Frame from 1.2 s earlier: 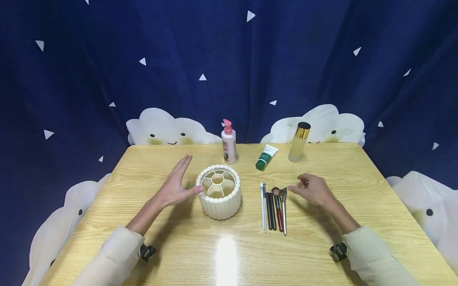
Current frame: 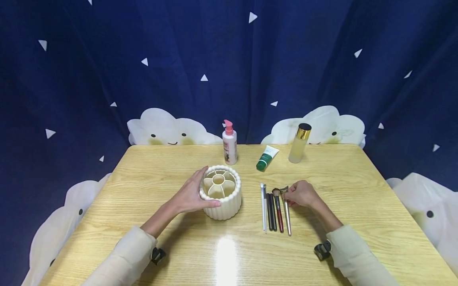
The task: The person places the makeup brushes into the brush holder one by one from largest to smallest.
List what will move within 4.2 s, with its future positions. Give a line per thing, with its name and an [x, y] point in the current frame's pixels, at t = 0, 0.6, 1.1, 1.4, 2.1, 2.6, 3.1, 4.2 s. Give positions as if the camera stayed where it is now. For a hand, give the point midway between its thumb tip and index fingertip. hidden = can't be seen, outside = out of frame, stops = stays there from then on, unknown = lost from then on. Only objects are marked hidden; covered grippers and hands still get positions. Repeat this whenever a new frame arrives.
silver flat makeup brush: [287, 211] [286, 198] [270, 176] [258, 162] [237, 150] [228, 160] [227, 169] [227, 170]
right hand: [287, 198] [286, 183] [273, 160] [264, 147] [247, 142] [234, 152] [232, 163] [251, 173]

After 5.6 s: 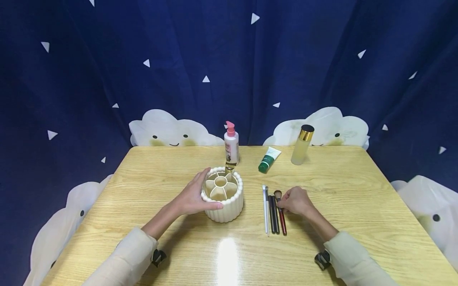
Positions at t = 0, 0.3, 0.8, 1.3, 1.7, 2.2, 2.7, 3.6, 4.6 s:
red-handled powder brush: [281, 212] [282, 211] [277, 197] [265, 179] [254, 165] [243, 163] [237, 170] [233, 178] [231, 181]
right hand: [281, 205] [283, 203] [280, 189] [269, 169] [260, 158] [251, 158] [244, 168] [238, 180] [256, 178]

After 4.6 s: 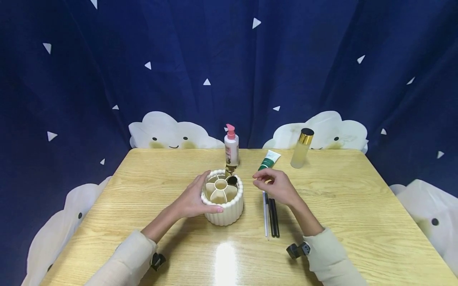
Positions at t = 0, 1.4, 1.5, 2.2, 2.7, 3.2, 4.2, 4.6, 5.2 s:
black makeup brush: [276, 218] [277, 217] [279, 217] [279, 212] [273, 200] [260, 186] [239, 184] [237, 188] [234, 193]
right hand: [256, 180] [278, 207] [279, 208] [278, 201] [274, 187] [266, 172] [248, 174] [245, 179] [239, 187]

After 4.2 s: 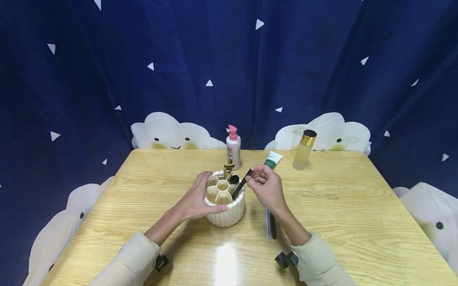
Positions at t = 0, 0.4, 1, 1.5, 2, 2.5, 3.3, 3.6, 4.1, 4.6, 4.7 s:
black makeup brush: [241, 185] [239, 190] [236, 194] stops
black makeup brush: [273, 226] [273, 226] [273, 226] [273, 226] [273, 226] [274, 220] [277, 218] [277, 215] [270, 202] [261, 190] [260, 189]
right hand: [250, 175] [247, 181] [241, 188] [253, 188] [271, 193] [275, 206] [275, 207] [275, 203] [271, 189] [264, 177] [263, 176]

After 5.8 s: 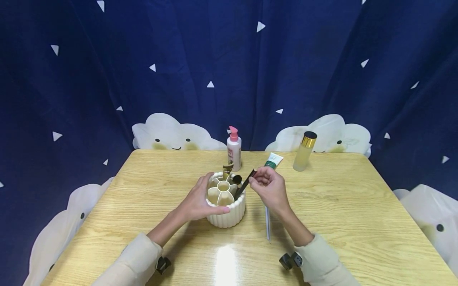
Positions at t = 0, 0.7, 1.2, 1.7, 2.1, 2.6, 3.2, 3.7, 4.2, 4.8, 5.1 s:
black makeup brush: [245, 185] [240, 191] [236, 195] [238, 194] [238, 194] [238, 194] [238, 194] [238, 194] [238, 194] [238, 194] hidden
thin pale brush with brown bristles: [269, 222] [269, 222] [269, 222] [269, 222] [269, 222] [271, 217] [276, 216] [277, 213] [271, 203] [258, 182] [252, 175]
right hand: [254, 178] [247, 186] [241, 195] [258, 190] [271, 196] [272, 202] [274, 204] [275, 198] [271, 183] [264, 169] [263, 165]

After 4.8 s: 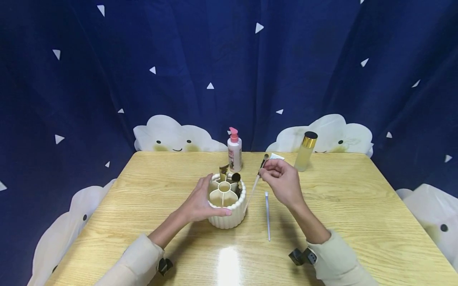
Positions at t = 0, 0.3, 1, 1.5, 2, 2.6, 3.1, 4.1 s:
thin pale brush with brown bristles: [256, 182] [251, 176] [242, 190] [238, 195] stops
right hand: [264, 170] [263, 166] [247, 186] [240, 193] [241, 196] [260, 189] [269, 199] [272, 202]

